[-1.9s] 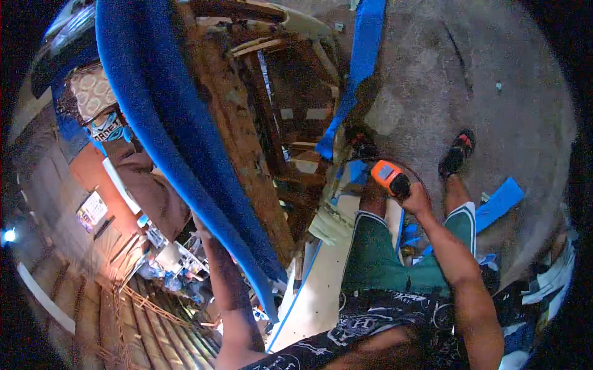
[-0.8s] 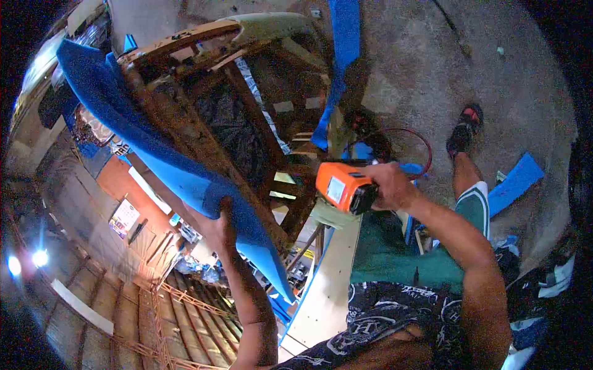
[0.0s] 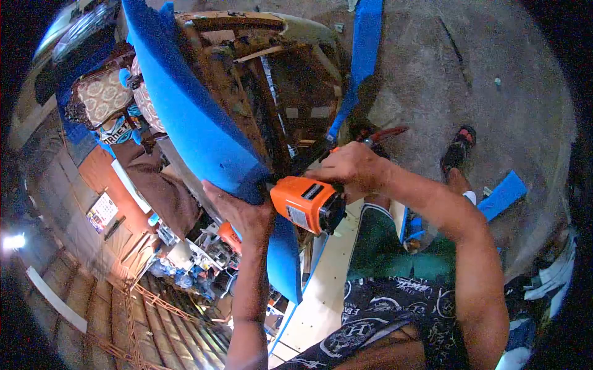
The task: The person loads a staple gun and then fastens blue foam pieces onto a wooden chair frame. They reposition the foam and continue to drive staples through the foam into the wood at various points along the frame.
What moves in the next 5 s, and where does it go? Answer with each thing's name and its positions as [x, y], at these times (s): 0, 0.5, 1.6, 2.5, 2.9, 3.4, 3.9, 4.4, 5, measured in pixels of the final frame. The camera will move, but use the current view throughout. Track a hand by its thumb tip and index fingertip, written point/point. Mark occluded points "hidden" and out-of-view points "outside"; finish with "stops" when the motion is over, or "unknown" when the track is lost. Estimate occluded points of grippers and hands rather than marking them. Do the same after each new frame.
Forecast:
orange pneumatic staple gun: [308, 201] [308, 204] [320, 177] [319, 140] [324, 144] [317, 133] [288, 136] [341, 142] [302, 163]
large blue foam sheet: [218, 157] [220, 153] [218, 152] [297, 105] [269, 96] [245, 132] [221, 145] [211, 131] [217, 132]
left hand: [266, 185]/[204, 182] [274, 184]/[206, 182] [272, 185]/[204, 186] [229, 129]/[244, 119] [209, 119]/[221, 100] [184, 159]/[193, 130] [249, 161]/[183, 146] [246, 148]/[178, 142] [253, 149]/[202, 127]
right hand: [337, 192]/[306, 177] [334, 194]/[310, 178] [325, 205]/[323, 164] [302, 162]/[306, 150] [311, 160]/[315, 151] [296, 171]/[308, 153] [272, 186]/[293, 137] [345, 164]/[346, 133] [330, 162]/[305, 142]

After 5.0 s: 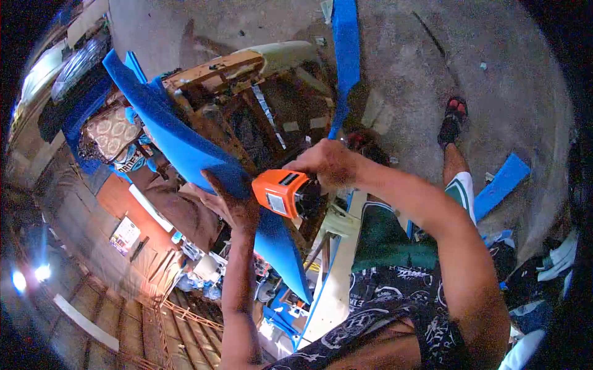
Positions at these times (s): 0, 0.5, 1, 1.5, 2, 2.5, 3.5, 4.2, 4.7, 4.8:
orange pneumatic staple gun: [285, 191] [278, 191] [306, 191] [290, 197] [288, 197] [378, 182] [396, 103] [357, 116] [348, 105] [335, 114]
large blue foam sheet: [216, 174] [214, 172] [213, 171] [213, 171] [211, 169] [221, 184] [268, 133] [209, 173] [188, 168] [186, 166]
right hand: [309, 186]/[285, 173] [300, 182]/[277, 171] [327, 185]/[301, 171] [310, 193]/[289, 180] [307, 190]/[287, 179] [394, 196]/[383, 172] [381, 117]/[402, 100] [364, 136]/[365, 114] [363, 127]/[354, 92] [357, 134]/[342, 99]

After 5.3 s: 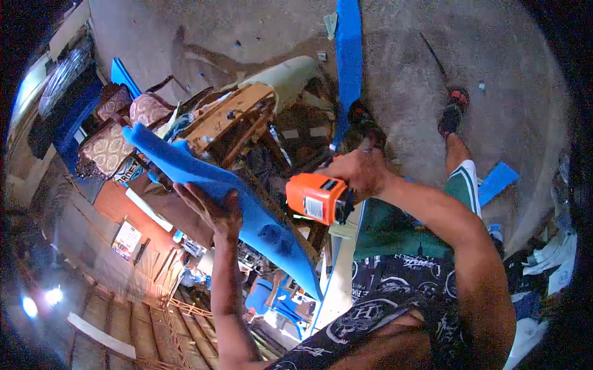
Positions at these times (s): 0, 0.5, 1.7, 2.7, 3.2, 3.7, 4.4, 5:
orange pneumatic staple gun: [318, 195] [301, 212] [307, 204] [323, 212] [322, 212] [461, 197] [458, 294] [356, 260]
large blue foam sheet: [233, 205] [245, 210] [253, 210] [258, 217] [258, 240] [262, 243] [278, 266] [286, 230]
left hand: [235, 189]/[184, 183] [237, 176]/[211, 155] [239, 172]/[221, 152] [241, 170]/[219, 150] [252, 170]/[223, 152] [317, 240]/[300, 226] [413, 285]/[422, 265] [302, 228]/[278, 220]
right hand: [331, 198]/[313, 178] [326, 202]/[295, 194] [333, 203]/[308, 186] [345, 206]/[318, 196] [343, 217]/[317, 200] [438, 205]/[447, 191] [443, 294]/[447, 290] [371, 264]/[360, 253]

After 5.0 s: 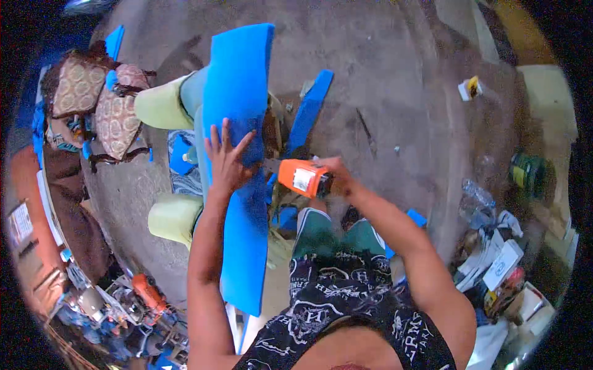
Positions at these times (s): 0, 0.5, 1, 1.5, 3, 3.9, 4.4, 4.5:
orange pneumatic staple gun: [303, 178] [299, 166] [293, 163] [359, 208] [390, 295] [375, 285] [393, 240] [398, 237]
large blue foam sheet: [240, 166] [240, 143] [240, 153] [232, 181] [261, 211] [262, 206] [250, 190] [248, 193]
left hand: [256, 163]/[253, 132] [263, 157]/[258, 129] [265, 162]/[253, 126] [334, 251]/[327, 232] [234, 255]/[230, 252] [230, 277]/[239, 269] [255, 272]/[221, 269] [253, 275]/[219, 266]
right hand: [314, 181]/[307, 167] [306, 161]/[299, 152] [306, 173]/[292, 152] [349, 221]/[353, 209] [393, 290]/[392, 291] [374, 277]/[374, 281] [390, 232]/[391, 234] [395, 229]/[396, 231]

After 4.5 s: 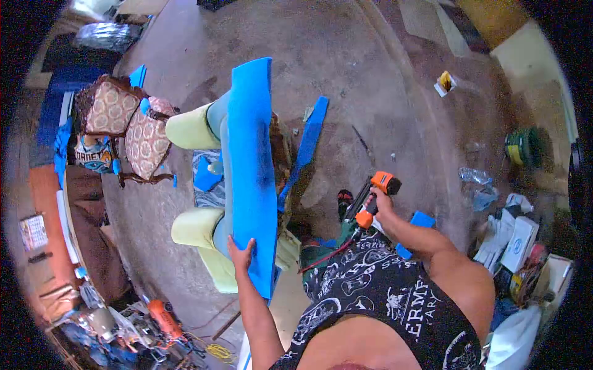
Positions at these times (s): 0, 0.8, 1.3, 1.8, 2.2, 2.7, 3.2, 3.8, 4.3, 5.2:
orange pneumatic staple gun: [376, 195] [382, 201] [383, 195] [374, 196] [367, 212] [365, 215] [363, 218] [364, 221] [368, 219] [355, 216]
large blue foam sheet: [253, 171] [247, 162] [250, 155] [251, 151] [249, 152] [249, 156] [251, 157] [250, 156] [263, 148] [264, 165]
left hand: [255, 240]/[228, 237] [262, 178]/[228, 170] [269, 164]/[237, 157] [270, 152]/[234, 143] [267, 125]/[264, 104] [262, 135]/[262, 117] [278, 132]/[278, 118] [266, 145]/[265, 135] [294, 204]/[282, 186] [244, 208]/[236, 203]
right hand: [372, 188]/[373, 191] [382, 196]/[381, 199] [383, 190]/[381, 193] [371, 190]/[370, 192] [364, 207]/[363, 209] [362, 211]/[362, 213] [361, 214]/[360, 215] [362, 216]/[361, 218] [368, 214]/[367, 216] [350, 217]/[349, 218]

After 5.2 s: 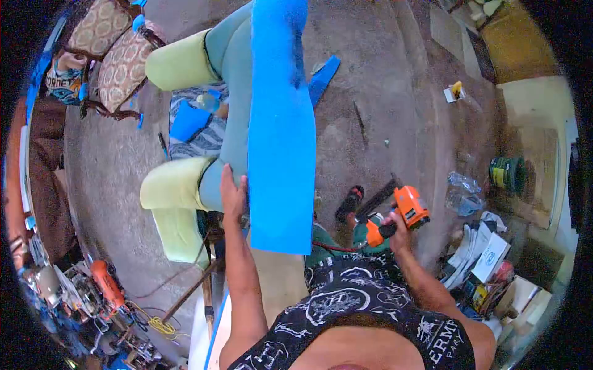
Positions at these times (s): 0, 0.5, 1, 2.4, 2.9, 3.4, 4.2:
orange pneumatic staple gun: [398, 213] [350, 206] [329, 218] [321, 200] [323, 121] [304, 96] [282, 92]
large blue foam sheet: [281, 120] [235, 114] [195, 99] [242, 85] [265, 84] [248, 77] [246, 75]
left hand: [244, 175]/[228, 164] [237, 161]/[202, 147] [203, 154]/[177, 142] [248, 117]/[241, 83] [275, 135]/[279, 100] [258, 134]/[263, 98] [255, 129]/[261, 95]
right hand: [393, 213]/[390, 214] [360, 206]/[344, 203] [334, 222]/[328, 209] [328, 211]/[322, 192] [330, 132]/[320, 112] [313, 108]/[306, 93] [295, 103]/[288, 93]

